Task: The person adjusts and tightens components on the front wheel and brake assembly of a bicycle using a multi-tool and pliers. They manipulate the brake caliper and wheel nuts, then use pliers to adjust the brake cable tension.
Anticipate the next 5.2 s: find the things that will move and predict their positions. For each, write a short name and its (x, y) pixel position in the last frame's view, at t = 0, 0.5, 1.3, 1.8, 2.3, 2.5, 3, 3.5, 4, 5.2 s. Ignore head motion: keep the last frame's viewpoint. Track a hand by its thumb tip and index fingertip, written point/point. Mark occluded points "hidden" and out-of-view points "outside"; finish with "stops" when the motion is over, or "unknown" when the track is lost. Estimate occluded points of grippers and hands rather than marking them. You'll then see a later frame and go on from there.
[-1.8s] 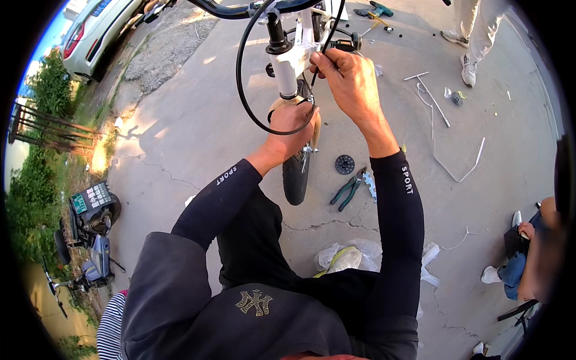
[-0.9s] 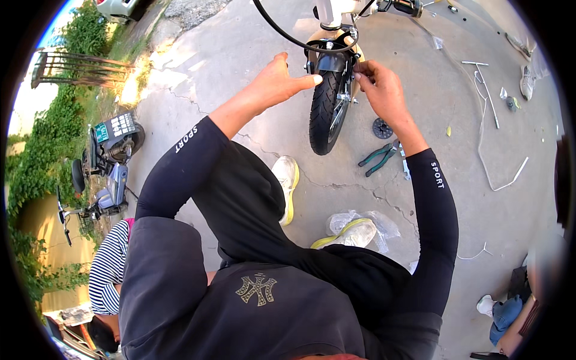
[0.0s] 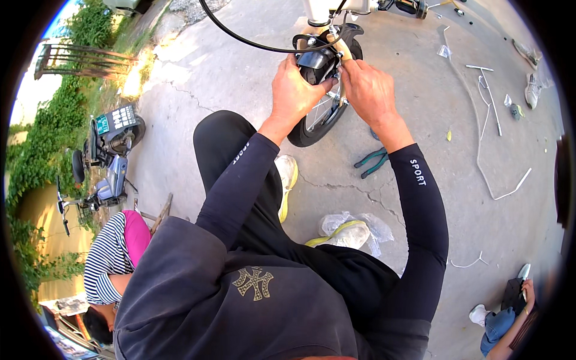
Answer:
left hand: (333, 82)/(305, 57) (325, 80)/(308, 64) (323, 81)/(308, 64) (321, 82)/(304, 69) (319, 80)/(303, 69) (319, 80)/(304, 69) (318, 78)/(304, 67) (316, 80)/(304, 67) (320, 80)/(306, 66) (318, 85)/(305, 67)
right hand: (343, 71)/(348, 72) (343, 78)/(348, 79) (354, 60)/(354, 64) (330, 45)/(331, 53) (328, 42)/(327, 52) (328, 43)/(325, 52) (331, 43)/(326, 51) (332, 44)/(324, 49) (335, 48)/(328, 52) (324, 59)/(336, 54)

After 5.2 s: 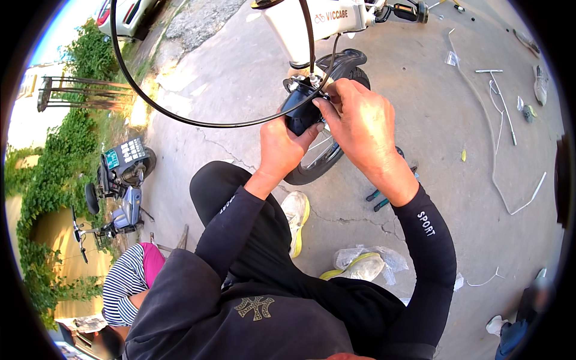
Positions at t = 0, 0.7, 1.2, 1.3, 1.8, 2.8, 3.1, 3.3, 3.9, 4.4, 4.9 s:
flat silver multi-tool wrench: (410, 196) (410, 196) (418, 190) (418, 185) (383, 120) (335, 116) (333, 103) (328, 97) (340, 114) (338, 110) (332, 119)
left hand: (320, 127)/(304, 106) (319, 123)/(306, 102) (310, 117)/(301, 100) (313, 120)/(303, 102) (311, 124)/(303, 98) (312, 125)/(305, 103) (316, 124)/(307, 102) stops
right hand: (324, 102)/(336, 94) (341, 96)/(335, 96) (416, 188)/(427, 183) (417, 193)/(427, 187) (388, 141)/(392, 135) (344, 136)/(343, 121) (352, 104)/(360, 101) (357, 87)/(364, 82) (348, 130)/(350, 119) (354, 119)/(358, 121) (347, 133)/(344, 116)

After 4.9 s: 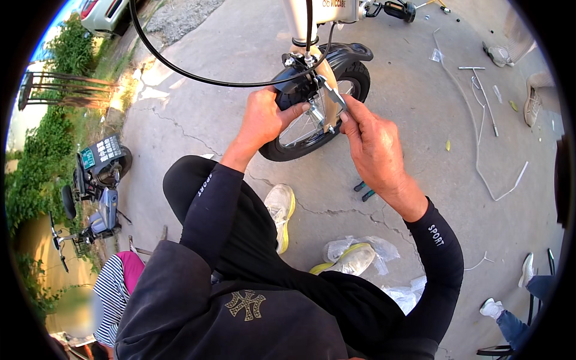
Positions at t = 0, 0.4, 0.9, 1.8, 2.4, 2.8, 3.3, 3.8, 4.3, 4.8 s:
flat silver multi-tool wrench: (336, 97) (345, 104) (347, 83) (353, 96) (350, 99) (349, 97) (344, 80) (372, 71) (363, 89) (361, 90)
right hand: (345, 116)/(342, 99) (353, 127)/(349, 100) (367, 96)/(362, 87) (367, 116)/(364, 103) (365, 122)/(362, 108) (363, 119)/(361, 106) (369, 87)/(371, 88) (392, 73)/(389, 74) (379, 105)/(374, 97) (377, 106)/(373, 97)

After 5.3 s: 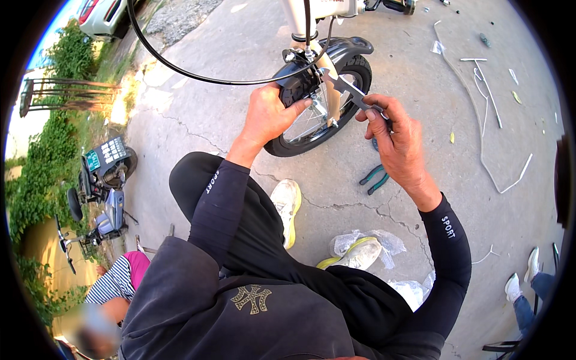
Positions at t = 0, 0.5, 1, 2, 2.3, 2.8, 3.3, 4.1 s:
flat silver multi-tool wrench: (353, 92) (349, 93) (344, 82) (354, 96) (348, 97) (347, 92) (347, 90) (339, 79)
right hand: (367, 113)/(364, 102) (361, 118)/(362, 107) (363, 92)/(370, 98) (369, 119)/(368, 108) (357, 120)/(357, 106) (359, 115)/(361, 106) (362, 113)/(365, 111) (363, 90)/(370, 94)

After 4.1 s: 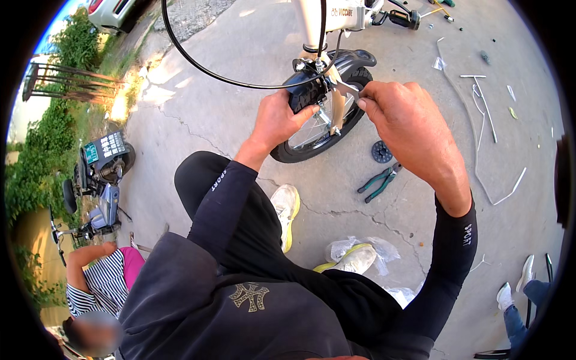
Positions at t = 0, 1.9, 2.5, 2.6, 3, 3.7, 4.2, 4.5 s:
white children's bicycle: (315, 52) (324, 52) (347, 55) (347, 55) (352, 56) (373, 62) (380, 65) (384, 66)
flat silver multi-tool wrench: (349, 91) (368, 82) (422, 90) (416, 92) (421, 106) (346, 141) (338, 115) (342, 119)
left hand: (318, 109)/(305, 92) (303, 105)/(290, 101) (330, 143)/(317, 132) (306, 128)/(302, 114) (321, 90)/(312, 82) (328, 113)/(346, 99) (340, 119)/(351, 112) (341, 120)/(354, 115)
right hand: (371, 102)/(376, 106) (358, 96)/(354, 110) (404, 101)/(395, 97) (401, 102)/(391, 101) (412, 116)/(400, 126) (344, 153)/(351, 167) (342, 116)/(354, 130) (343, 124)/(356, 139)

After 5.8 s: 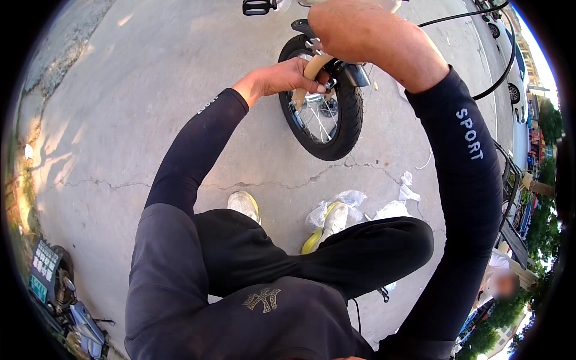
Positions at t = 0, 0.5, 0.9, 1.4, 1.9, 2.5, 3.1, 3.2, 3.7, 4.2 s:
white children's bicycle: (337, 65) (341, 35) (326, 27) (323, 28) (331, 29) (335, 31) (328, 26) (329, 24) (329, 25) (335, 30)
flat silver multi-tool wrench: (315, 45) (382, 91) (358, 69) (347, 64) (367, 70) (297, 91) (299, 89) (301, 89) (300, 90) (315, 83)
left hand: (324, 92)/(326, 86) (298, 80)/(286, 70) (302, 78)/(293, 80) (301, 78)/(295, 75) (303, 78)/(296, 78) (317, 68)/(302, 74) (307, 67)/(294, 77) (308, 67)/(295, 78) (308, 69)/(295, 78) (311, 68)/(302, 79)
right hand: (340, 46)/(343, 44) (371, 94)/(373, 93) (347, 68)/(347, 65) (340, 66)/(335, 64) (360, 72)/(360, 69) (293, 109)/(295, 96) (297, 103)/(299, 99) (298, 104)/(299, 101) (294, 105)/(297, 102) (313, 102)/(313, 107)

